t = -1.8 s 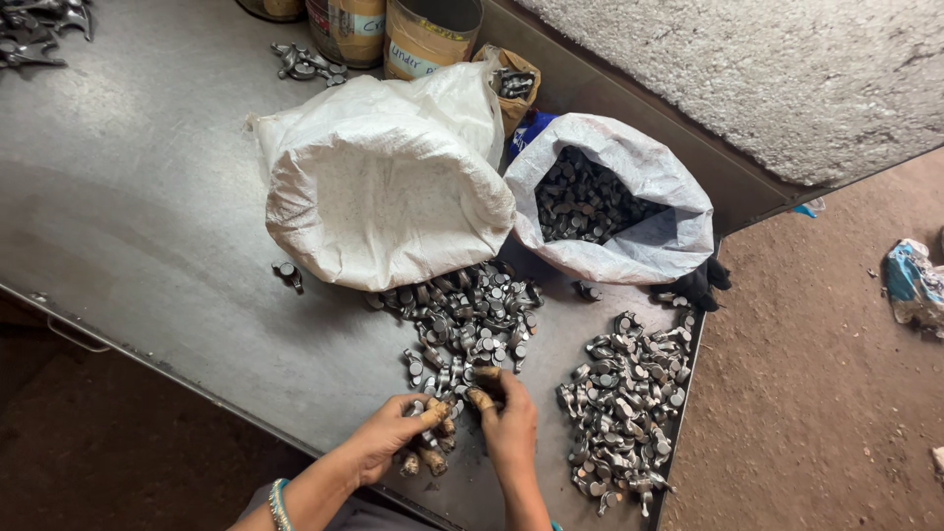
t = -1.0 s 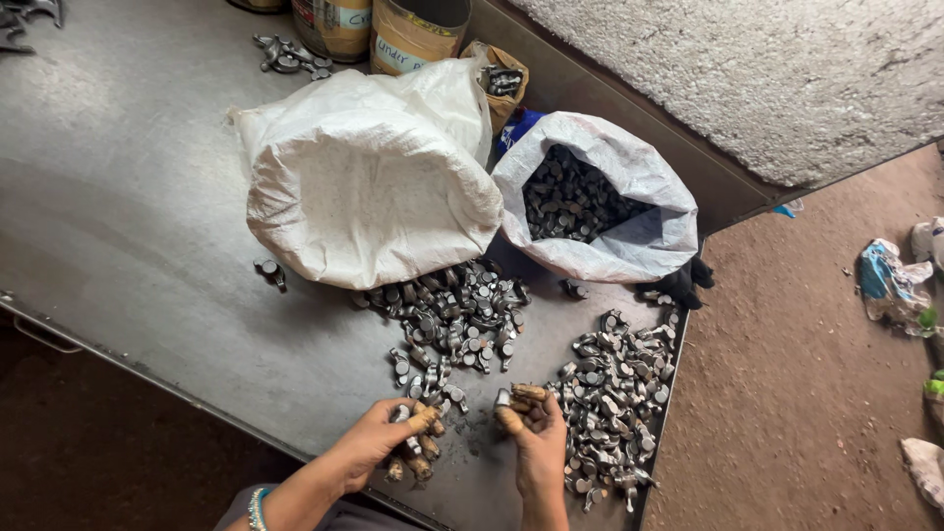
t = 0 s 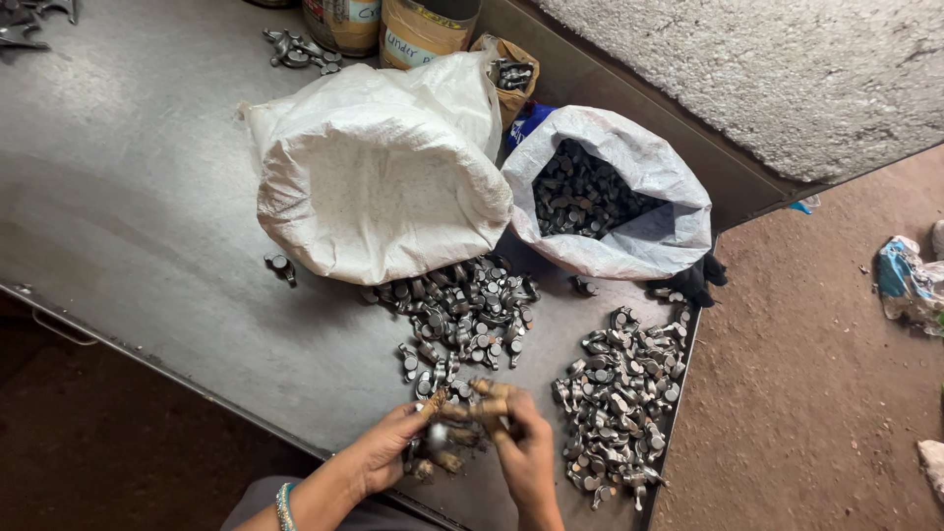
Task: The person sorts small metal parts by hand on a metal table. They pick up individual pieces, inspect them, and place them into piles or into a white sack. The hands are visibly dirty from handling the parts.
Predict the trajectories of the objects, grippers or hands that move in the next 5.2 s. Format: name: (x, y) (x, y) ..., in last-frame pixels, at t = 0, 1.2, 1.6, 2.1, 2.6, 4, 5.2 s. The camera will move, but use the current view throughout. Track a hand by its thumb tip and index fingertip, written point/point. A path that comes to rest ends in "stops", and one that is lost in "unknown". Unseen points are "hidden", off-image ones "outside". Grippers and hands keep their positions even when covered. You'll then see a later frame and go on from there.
handful of small metal parts: (423, 442) (418, 428) (412, 423) (399, 399) (400, 383) (408, 408) (416, 416)
small metal rocker arm: hidden (500, 423) (550, 396) hidden hidden hidden hidden
small metal rocker arm: hidden (466, 416) (466, 416) (474, 420) (515, 427) hidden hidden
small metal rocker arm: hidden hidden hidden hidden hidden (507, 420) (526, 428)
left hand: (436, 403)/(451, 412) (445, 429)/(443, 399) (444, 430)/(448, 400) (430, 403)/(429, 366) (425, 384)/(418, 350) (418, 380)/(429, 382) (425, 389)/(436, 391)
right hand: (483, 423)/(481, 405) (515, 430)/(515, 417) (542, 402)/(550, 383) (473, 431)/(487, 412) (530, 433)/(521, 414) (498, 429)/(513, 410) (544, 431)/(540, 418)

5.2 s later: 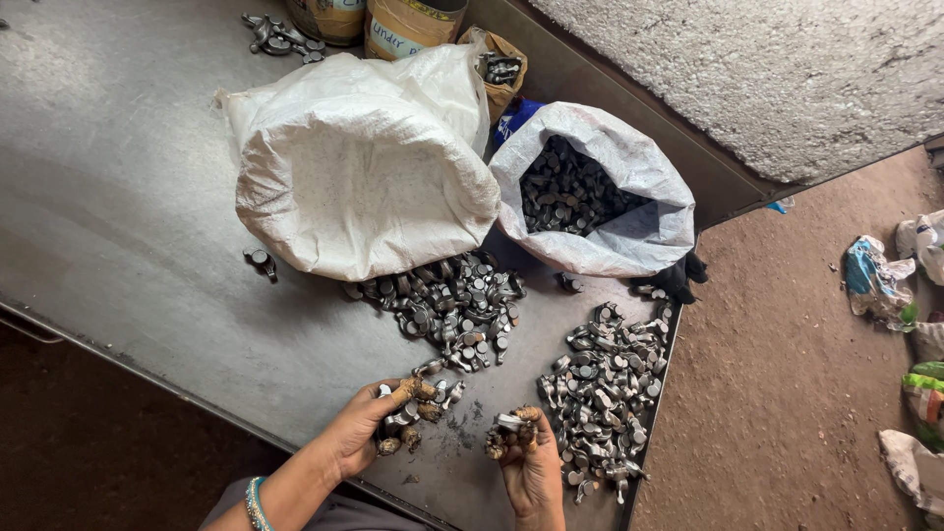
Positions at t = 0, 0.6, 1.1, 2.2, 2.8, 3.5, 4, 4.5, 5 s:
handful of small metal parts: (400, 413) (402, 417) (420, 435) (404, 421) (395, 408) (404, 414) (411, 419) stops
small metal rocker arm: hidden hidden (455, 393) (497, 411) hidden hidden hidden hidden hidden
small metal rocker arm: hidden hidden hidden hidden (456, 396) (497, 405) (499, 403) (500, 404) (505, 416)
left hand: (409, 386)/(420, 387) (412, 389)/(423, 394) (418, 402)/(430, 407) (402, 395)/(418, 396) (391, 384)/(408, 381) (405, 390)/(426, 386) (414, 398)/(432, 394) (412, 398)/(428, 396) (408, 400)/(422, 396)
right hand: (528, 427)/(524, 414) (540, 431)/(527, 418) (472, 407)/(469, 392) (492, 421)/(511, 401) (442, 412)/(461, 381) (512, 417)/(503, 409) (514, 414)/(505, 408) (510, 419)/(503, 411) (502, 427)/(509, 402)

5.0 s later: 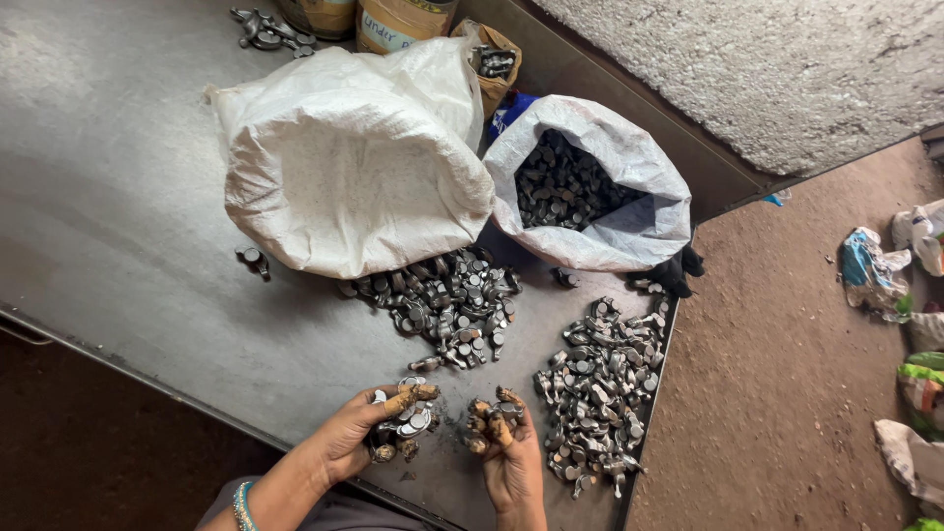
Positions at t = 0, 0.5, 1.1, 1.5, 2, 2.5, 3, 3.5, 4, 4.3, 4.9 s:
handful of small metal parts: (404, 419) (404, 420) (403, 416) (387, 402) (390, 408) (398, 413) (408, 416) (404, 418) stops
small metal rocker arm: (503, 412) (501, 418) (539, 399) hidden hidden hidden hidden hidden hidden hidden hidden
small metal rocker arm: hidden hidden hidden (478, 372) (502, 370) hidden hidden hidden hidden hidden hidden
small metal rocker arm: hidden hidden hidden hidden hidden (485, 351) (488, 395) (506, 416) (510, 418) (521, 409) hidden
left hand: (406, 397)/(419, 393) (403, 397)/(413, 392) (403, 394)/(416, 390) (385, 381)/(401, 373) (391, 385)/(408, 378) (401, 390)/(420, 382) (411, 395)/(430, 387) (409, 395)/(428, 388) stops
right hand: (500, 423)/(507, 398) (489, 421)/(501, 407) (532, 402)/(534, 391) (483, 377)/(493, 360) (516, 373)/(528, 369) (483, 366)/(492, 344) (478, 411)/(495, 386) (516, 425)/(517, 391) (513, 432)/(522, 398) (540, 412)/(538, 392) (488, 352)/(508, 335)

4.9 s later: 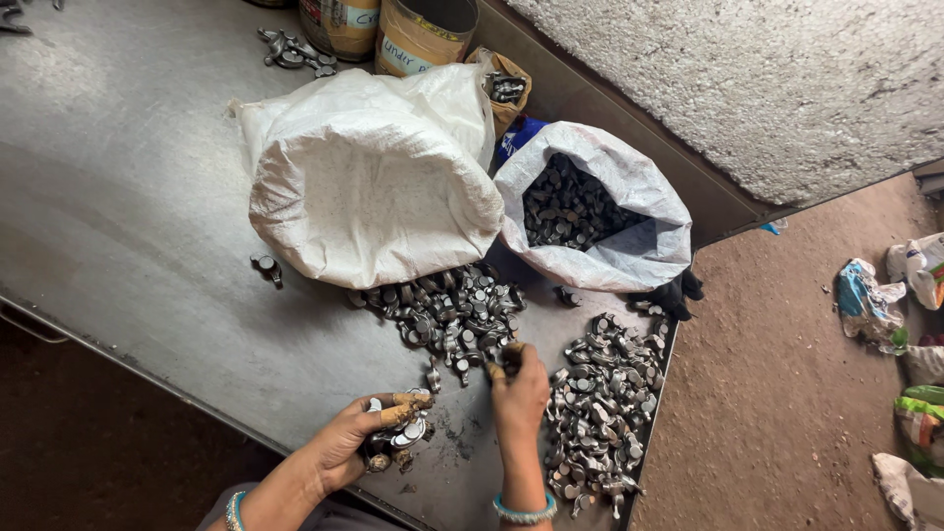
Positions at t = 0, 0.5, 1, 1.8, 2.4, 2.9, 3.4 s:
handful of small metal parts: (400, 429) (412, 433) (429, 450) (413, 477) hidden hidden (421, 480)
small metal rocker arm: (504, 358) (479, 416) (483, 425) (561, 336) hidden hidden hidden
left hand: (403, 408)/(421, 402) (417, 411)/(433, 406) (443, 426)/(456, 426) (422, 453)/(445, 455) (454, 431)/(468, 424) (440, 430)/(456, 424) (431, 459)/(453, 461)
right hand: (489, 367)/(509, 351) (469, 416)/(484, 402) (507, 431)/(506, 412) (550, 338)/(559, 323) (574, 302)/(572, 297) (518, 318)/(506, 288) (493, 439)/(506, 411)

